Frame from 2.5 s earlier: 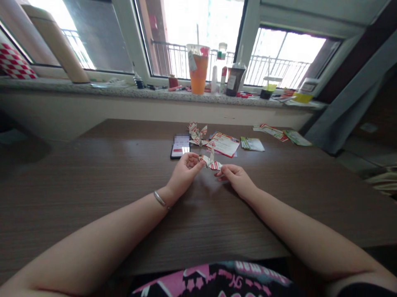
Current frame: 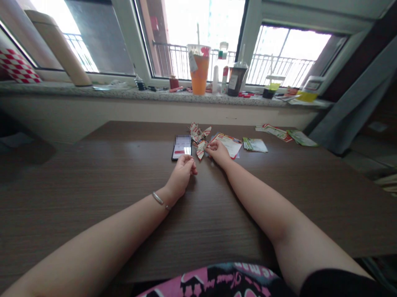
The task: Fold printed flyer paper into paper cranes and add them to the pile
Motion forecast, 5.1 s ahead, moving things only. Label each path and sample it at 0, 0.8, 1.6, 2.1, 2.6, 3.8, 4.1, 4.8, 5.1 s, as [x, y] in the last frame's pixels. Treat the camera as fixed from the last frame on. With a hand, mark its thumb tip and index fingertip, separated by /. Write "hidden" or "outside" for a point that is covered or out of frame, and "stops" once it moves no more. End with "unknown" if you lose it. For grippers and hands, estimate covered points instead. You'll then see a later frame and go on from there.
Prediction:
red-bordered square flyer sheet: [230, 146] [225, 143] [225, 145] [225, 146] [228, 147] [217, 168] [216, 175] [218, 184] [218, 184]
left hand: [195, 160]/[193, 160] [202, 165]/[202, 162] unknown
right hand: [205, 149]/[209, 147] [233, 160]/[233, 153] [228, 159]/[231, 154] [229, 159]/[232, 157] [235, 157]/[237, 159] [225, 190]/[224, 190] [228, 196]/[222, 193] [234, 197]/[221, 182] [238, 198]/[223, 180]

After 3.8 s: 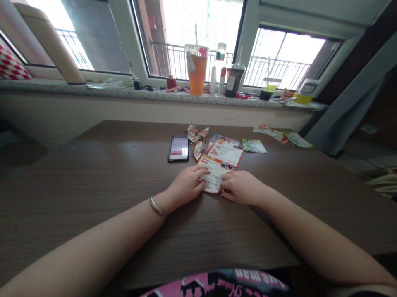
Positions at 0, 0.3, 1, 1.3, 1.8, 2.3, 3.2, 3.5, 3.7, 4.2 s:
red-bordered square flyer sheet: [214, 173] [213, 181] [216, 189] [215, 188] [216, 186] [214, 183] [218, 193] stops
left hand: [203, 182]/[211, 174] [207, 188]/[213, 176] [209, 209]/[215, 180] [209, 212]/[212, 179] [208, 204]/[212, 179] [209, 200]/[212, 179] [205, 190]/[213, 183] [206, 189]/[213, 183] [206, 186]/[211, 176] [208, 187]/[214, 173]
right hand: [222, 194]/[222, 194] [225, 201]/[219, 198] [232, 202]/[219, 186] [236, 203]/[220, 183] [231, 195]/[220, 190] [231, 199]/[225, 196] [236, 184]/[233, 189] [228, 181]/[227, 183] [225, 180]/[221, 181] [221, 179]/[218, 178]

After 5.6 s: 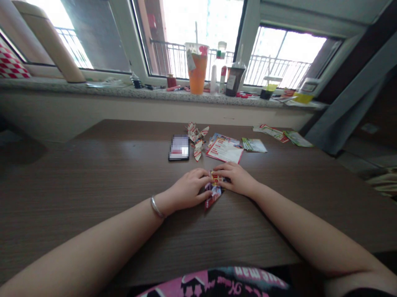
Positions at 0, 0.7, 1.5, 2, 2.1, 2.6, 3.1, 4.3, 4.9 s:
red-bordered square flyer sheet: [214, 189] [214, 176] [211, 171] stops
left hand: [212, 194]/[217, 184] [206, 192]/[218, 188] [204, 184]/[216, 181] [206, 185]/[215, 180] [206, 186]/[214, 180] [208, 188]/[218, 179] stops
right hand: [217, 183]/[212, 176] [219, 178]/[216, 176] [219, 180]/[214, 179] [219, 178]/[215, 178] [220, 177]/[216, 179] [226, 176]/[219, 180] [233, 175]/[227, 178] [230, 177]/[222, 177] [220, 180]/[214, 181]

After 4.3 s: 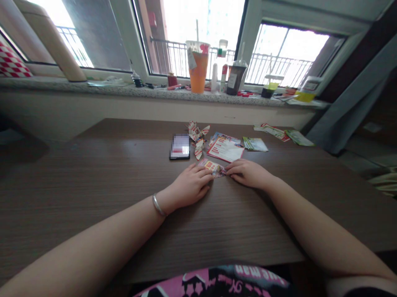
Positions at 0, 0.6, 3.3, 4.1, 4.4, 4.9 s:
left hand: [209, 188]/[215, 180] [210, 188]/[220, 178] [177, 182]/[178, 186] [204, 186]/[216, 178] [204, 186]/[213, 179] [204, 187]/[209, 182]
right hand: [232, 176]/[224, 176] [222, 179]/[215, 179] [227, 176]/[221, 178] [224, 178]/[213, 177] [223, 179]/[213, 176] [233, 174]/[231, 178]

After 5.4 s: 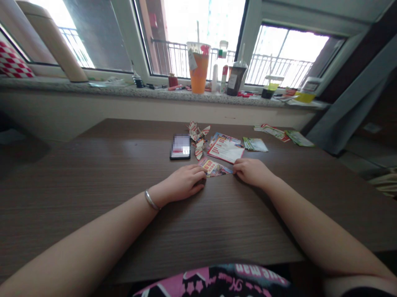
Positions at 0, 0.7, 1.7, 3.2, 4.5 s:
red-bordered square flyer sheet: [210, 168] [210, 168] [208, 171] [211, 179] [211, 182]
left hand: [203, 186]/[206, 181] [205, 188]/[211, 180] [205, 182]/[204, 169] [204, 193]/[212, 178] [202, 191]/[208, 168]
right hand: [237, 171]/[236, 175] [235, 170]/[231, 170] [224, 177]/[218, 175] [224, 191]/[217, 175] [224, 180]/[228, 182]

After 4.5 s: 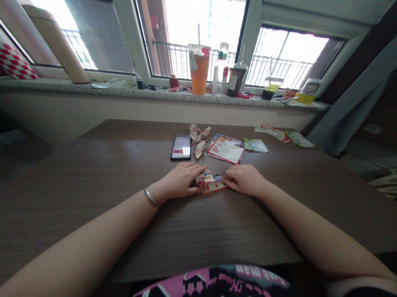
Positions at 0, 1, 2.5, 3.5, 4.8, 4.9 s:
red-bordered square flyer sheet: [211, 182] [213, 172] [213, 180] [214, 174] stops
left hand: [202, 191]/[208, 168] [203, 188]/[211, 175] [207, 195]/[211, 178] [205, 183]/[211, 182] [204, 180]/[212, 179] [206, 181]/[213, 178]
right hand: [224, 180]/[228, 182] [227, 174]/[230, 178] [222, 188]/[215, 182] [224, 190]/[220, 190] [223, 177]/[219, 177] [223, 176]/[219, 177]

